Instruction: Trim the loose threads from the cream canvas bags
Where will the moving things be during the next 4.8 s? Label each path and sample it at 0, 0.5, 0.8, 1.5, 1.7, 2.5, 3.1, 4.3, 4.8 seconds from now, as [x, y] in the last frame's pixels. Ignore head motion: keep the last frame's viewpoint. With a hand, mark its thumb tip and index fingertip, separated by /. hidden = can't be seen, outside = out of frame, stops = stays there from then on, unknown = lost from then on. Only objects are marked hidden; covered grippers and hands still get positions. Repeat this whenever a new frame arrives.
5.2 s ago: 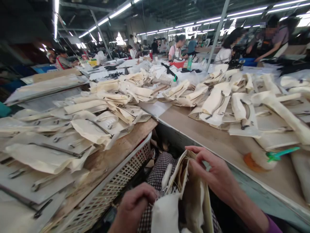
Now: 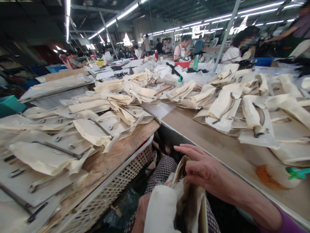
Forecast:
cream canvas bag: [176, 204] [174, 204] [175, 205] [172, 222] [179, 221] [181, 217] [187, 215] [191, 208] [189, 208]
right hand: [186, 176]/[193, 183] [183, 171]/[183, 174] [184, 169]/[184, 174] [182, 173]/[182, 176] [180, 173]/[179, 176] [180, 175]/[180, 177] [183, 176]/[183, 178] [190, 182]/[193, 186] [189, 182]/[187, 187]

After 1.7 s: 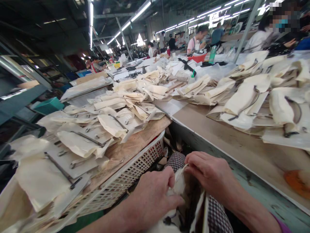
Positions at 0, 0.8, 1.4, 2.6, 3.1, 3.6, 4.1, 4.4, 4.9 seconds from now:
cream canvas bag: [186, 207] [188, 204] [194, 203] [199, 198] [196, 198] [197, 200] [196, 197] stops
left hand: [176, 201]/[169, 191] [171, 183]/[173, 192] [180, 179]/[183, 190] [182, 179]/[179, 194] [181, 178]/[179, 193] [181, 180]/[180, 193] [184, 180]/[188, 184] [183, 180]/[187, 184] [182, 180]/[184, 183]
right hand: [189, 166]/[188, 168] [189, 167]/[189, 169] [192, 168]/[192, 170] [199, 175]/[202, 178] [198, 175]/[195, 179] [197, 181]/[200, 190] [197, 170]/[196, 178] [195, 168]/[194, 174] [193, 165]/[193, 169]

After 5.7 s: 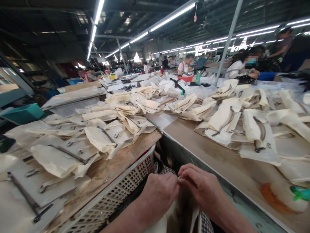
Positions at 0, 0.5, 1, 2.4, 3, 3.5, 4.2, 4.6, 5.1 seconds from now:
cream canvas bag: [180, 212] [189, 210] [191, 213] [190, 216] [182, 232] [184, 218] [188, 218] [175, 207] [179, 211]
left hand: [177, 184]/[175, 190] [178, 185]/[176, 196] [179, 187]/[176, 202] [177, 189]/[174, 203] [182, 187]/[178, 194] [167, 203]/[162, 218] [174, 205]/[176, 197] [173, 186]/[173, 195] [178, 193]/[182, 196]
right hand: [183, 179]/[182, 185] [194, 186]/[195, 189] [190, 184]/[188, 180] [192, 183]/[195, 192] [190, 182]/[196, 188] [185, 179]/[189, 184] [188, 178]/[194, 183] [186, 170]/[180, 171] [191, 177]/[188, 182]

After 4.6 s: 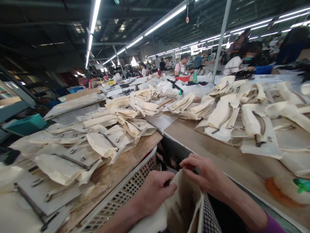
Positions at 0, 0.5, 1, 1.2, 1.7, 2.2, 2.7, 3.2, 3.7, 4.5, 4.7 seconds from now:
cream canvas bag: [178, 207] [183, 211] [197, 215] [190, 207] [205, 209] [201, 210] [197, 211] [193, 208] [189, 209] [185, 207] [184, 207]
left hand: [175, 186]/[176, 195] [181, 193]/[185, 196] [180, 196]/[183, 208] [174, 185]/[175, 196] [190, 188]/[192, 196] [187, 189]/[189, 196] [187, 189]/[188, 196] [185, 186]/[188, 195] [185, 187]/[188, 193] [183, 186]/[196, 186] [182, 185]/[191, 191]
right hand: [187, 170]/[182, 171] [192, 176]/[190, 181] [206, 203]/[200, 187] [201, 185]/[200, 179] [215, 188]/[214, 188] [210, 186]/[210, 192] [211, 191]/[212, 199] [213, 193]/[213, 198] [197, 191]/[198, 186] [192, 184]/[190, 185] [191, 185]/[192, 189]

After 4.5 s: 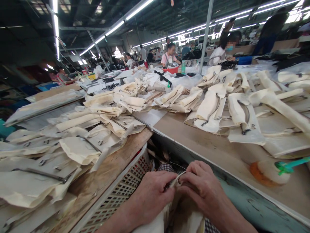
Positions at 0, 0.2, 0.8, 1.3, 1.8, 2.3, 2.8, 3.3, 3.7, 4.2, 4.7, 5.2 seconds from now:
left hand: [173, 189]/[186, 185] [172, 188]/[181, 192] [171, 188]/[181, 191] [172, 185]/[178, 189] [170, 185]/[175, 191] [170, 185]/[175, 190] [174, 187]/[166, 186] [173, 180]/[166, 190] [171, 180]/[167, 192] stops
right hand: [182, 183]/[181, 186] [182, 185]/[182, 189] [182, 185]/[178, 192] [184, 181]/[179, 185] [184, 176]/[180, 180] [181, 175]/[179, 179] [179, 176]/[177, 180] [179, 178]/[177, 181] [181, 181]/[178, 184] [182, 182]/[187, 186] [185, 181]/[183, 185] [182, 181]/[183, 189]

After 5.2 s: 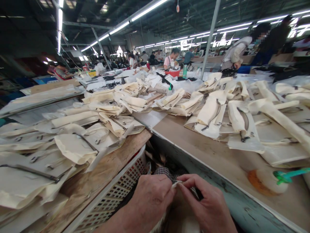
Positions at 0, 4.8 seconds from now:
cream canvas bag: [178, 215] outside
right hand: [183, 187]/[184, 195] outside/[199, 232]

